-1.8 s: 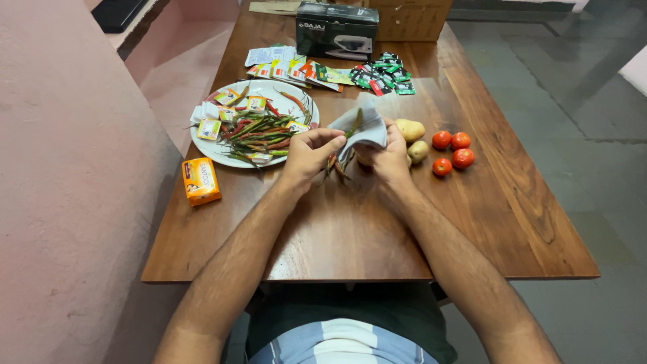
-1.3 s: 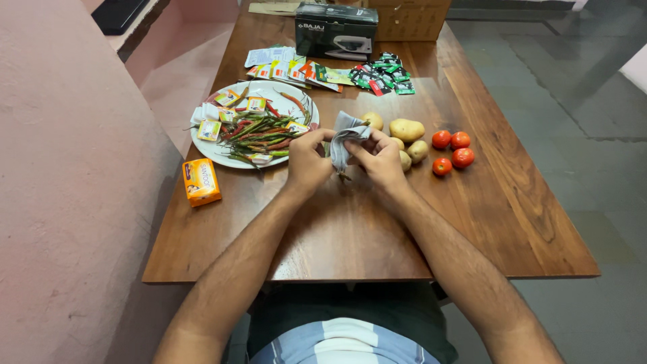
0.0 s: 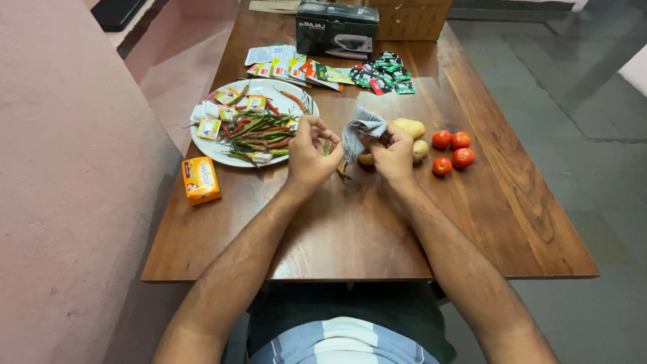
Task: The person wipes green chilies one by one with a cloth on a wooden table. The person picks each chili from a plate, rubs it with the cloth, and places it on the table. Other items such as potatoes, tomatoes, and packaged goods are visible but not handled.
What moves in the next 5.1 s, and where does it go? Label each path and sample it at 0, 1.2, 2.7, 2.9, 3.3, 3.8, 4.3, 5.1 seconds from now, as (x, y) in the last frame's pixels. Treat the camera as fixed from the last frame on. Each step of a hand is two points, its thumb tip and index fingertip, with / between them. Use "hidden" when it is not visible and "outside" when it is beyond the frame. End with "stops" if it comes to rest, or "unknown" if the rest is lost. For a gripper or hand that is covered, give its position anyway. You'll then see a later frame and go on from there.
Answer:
grey-blue cloth: (361, 130) (348, 137) (342, 155) (341, 157) (349, 139) (342, 156) (348, 138) (341, 159)
dark green chili: (328, 148) (337, 136) (332, 130) (328, 130) (328, 132) (328, 129) stops
left hand: (340, 142)/(322, 128) (332, 135)/(312, 118) (330, 133)/(311, 119) (315, 124)/(295, 116) (318, 126)/(299, 115) (326, 130)/(307, 120) (313, 123)/(293, 114) (309, 121)/(290, 117)
right hand: (362, 135)/(364, 124) (357, 142)/(354, 129) (344, 151)/(342, 139) (345, 151)/(341, 142) (358, 141)/(356, 132) (343, 149)/(344, 142) (356, 139)/(353, 126) (344, 149)/(341, 142)

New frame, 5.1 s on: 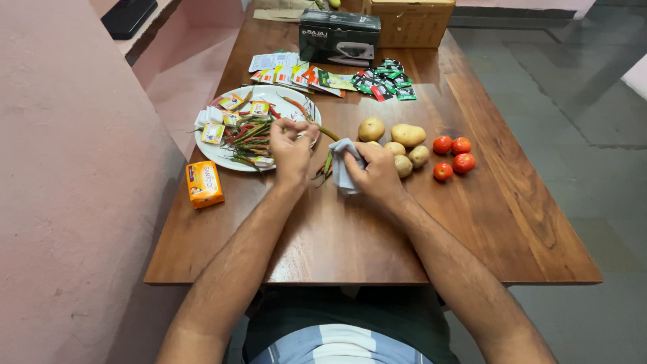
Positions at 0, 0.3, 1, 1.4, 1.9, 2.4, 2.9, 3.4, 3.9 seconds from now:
grey-blue cloth: (343, 164) (351, 144) (343, 166) (346, 166) (353, 141) (340, 152) (342, 167) (343, 165) (349, 146)
dark green chili: (329, 132) (326, 132) (331, 137) (327, 135) (336, 145) (331, 139) (340, 135) (333, 137) (333, 133)
left hand: (312, 126)/(293, 122) (309, 123)/(289, 118) (328, 138)/(309, 129) (312, 127)/(294, 124) (331, 136)/(312, 129) (326, 132)/(308, 126) (341, 140)/(319, 132) (317, 127)/(298, 125) (324, 129)/(308, 120)
right hand: (345, 154)/(343, 147) (357, 140)/(355, 133) (344, 154)/(344, 145) (344, 157)/(343, 146) (361, 144)/(360, 126) (345, 152)/(347, 131) (344, 159)/(344, 141) (345, 157)/(345, 146) (356, 143)/(355, 127)

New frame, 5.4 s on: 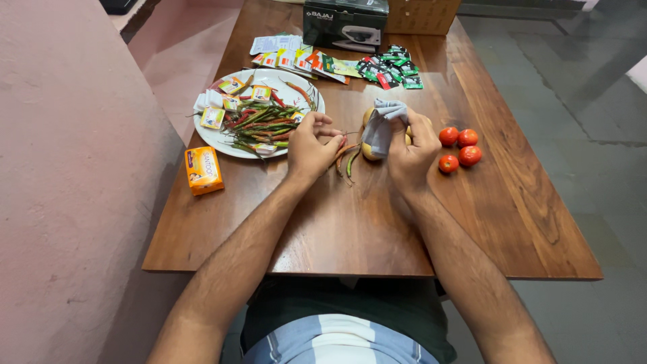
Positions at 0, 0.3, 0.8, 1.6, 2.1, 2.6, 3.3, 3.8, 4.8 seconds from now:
grey-blue cloth: (382, 123) (381, 124) (381, 124) (380, 125) (380, 126) (382, 127) (380, 126) (380, 127) (367, 115)
left hand: (341, 135)/(329, 122) (341, 132)/(330, 117) (329, 127)/(332, 119) (343, 145)/(338, 144) (311, 110)/(301, 111) (246, 117)/(242, 117) (251, 123)/(250, 118) (252, 108)/(252, 105) (336, 120)/(337, 108)
right hand: (392, 113)/(394, 107) (390, 114)/(392, 109) (388, 114)/(390, 109) (387, 115)/(389, 110) (388, 115)/(392, 110) (390, 115)/(391, 111) (388, 116)/(388, 114) (387, 117)/(387, 116) (382, 123)/(378, 121)

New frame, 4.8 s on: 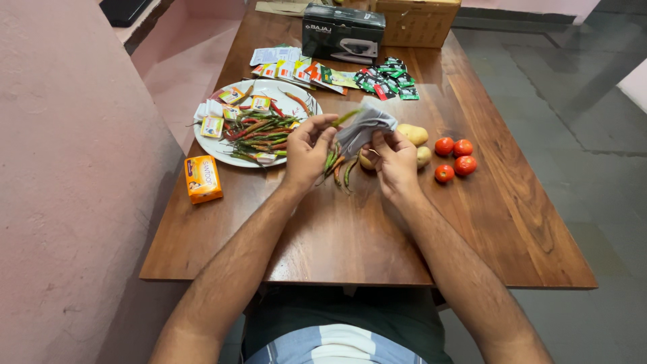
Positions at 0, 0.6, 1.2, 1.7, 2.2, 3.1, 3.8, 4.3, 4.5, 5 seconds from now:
grey-blue cloth: (365, 125) (359, 145) (368, 135) (354, 144) (355, 151) (398, 121) (353, 146) (364, 139) (371, 140) (389, 131)
long light green chili: (346, 117) (373, 134) (388, 126) (375, 125) (377, 134) (353, 121) (368, 128) (385, 127) (391, 125) (361, 144)
left hand: (334, 130)/(336, 119) (348, 149)/(352, 148) (351, 150)/(353, 145) (347, 147)/(353, 147) (345, 151)/(347, 159) (332, 136)/(337, 142) (349, 147)/(355, 148) (350, 150)/(353, 152) (350, 151)/(352, 151) (348, 150)/(348, 149)
right hand: (379, 133)/(375, 131) (362, 146)/(363, 143) (375, 134)/(374, 131) (357, 146)/(357, 138) (357, 150)/(357, 142) (405, 122)/(402, 121) (355, 152)/(354, 138) (372, 139)/(370, 134) (378, 135)/(376, 129) (402, 125)/(399, 120)

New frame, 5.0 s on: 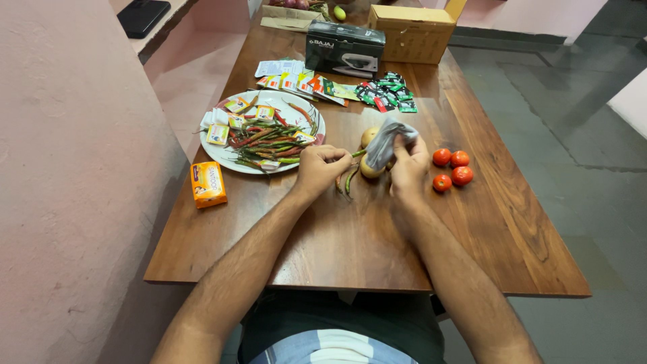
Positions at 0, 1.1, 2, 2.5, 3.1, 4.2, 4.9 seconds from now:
grey-blue cloth: (388, 141) (359, 151) (400, 131) (359, 144) (374, 146) (354, 159) (370, 153)
long light green chili: (361, 153) (382, 134) (363, 132) (382, 127) (356, 151) (374, 142) (346, 154)
left hand: (349, 158)/(349, 157) (354, 168)/(349, 161) (341, 146)/(339, 142) (350, 158)/(351, 147) (349, 154)/(351, 153) (346, 156)/(351, 163) (342, 152)/(347, 159)
right hand: (401, 134)/(398, 130) (360, 150)/(360, 145) (411, 130)/(408, 131) (361, 150)/(361, 146) (375, 146)/(381, 135) (355, 162)/(355, 150) (374, 148)/(375, 138)

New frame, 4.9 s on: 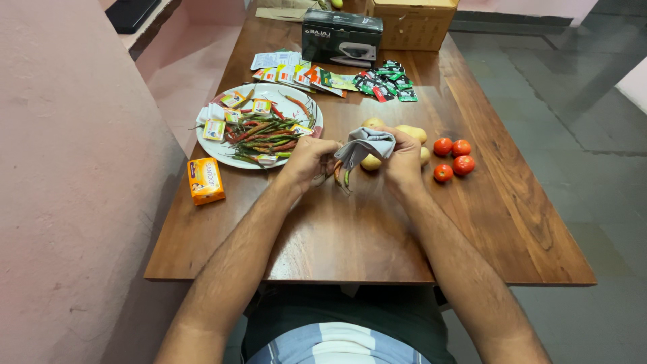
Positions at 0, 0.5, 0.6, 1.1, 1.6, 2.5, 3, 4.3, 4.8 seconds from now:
grey-blue cloth: (366, 145) (390, 120) (389, 119) (354, 141) (378, 131) (360, 142) (374, 133) (372, 135) (393, 123)
long light green chili: (342, 146) (341, 114) (331, 108) (381, 125) (355, 145) (383, 131) (351, 144) (352, 144) (354, 124)
left hand: (338, 144)/(343, 152) (325, 133)/(328, 136) (320, 126)/(323, 125) (345, 158)/(345, 148) (350, 151)/(347, 147) (347, 152)/(348, 143) (345, 148)/(343, 144) (348, 150)/(347, 144) (332, 138)/(332, 136)
right hand: (370, 139)/(371, 129) (396, 124)/(401, 119) (393, 123)/(397, 122) (354, 146)/(354, 140) (383, 130)/(387, 123) (358, 148)/(360, 143) (376, 133)/(379, 127) (375, 134)/(378, 128) (401, 122)/(402, 120)

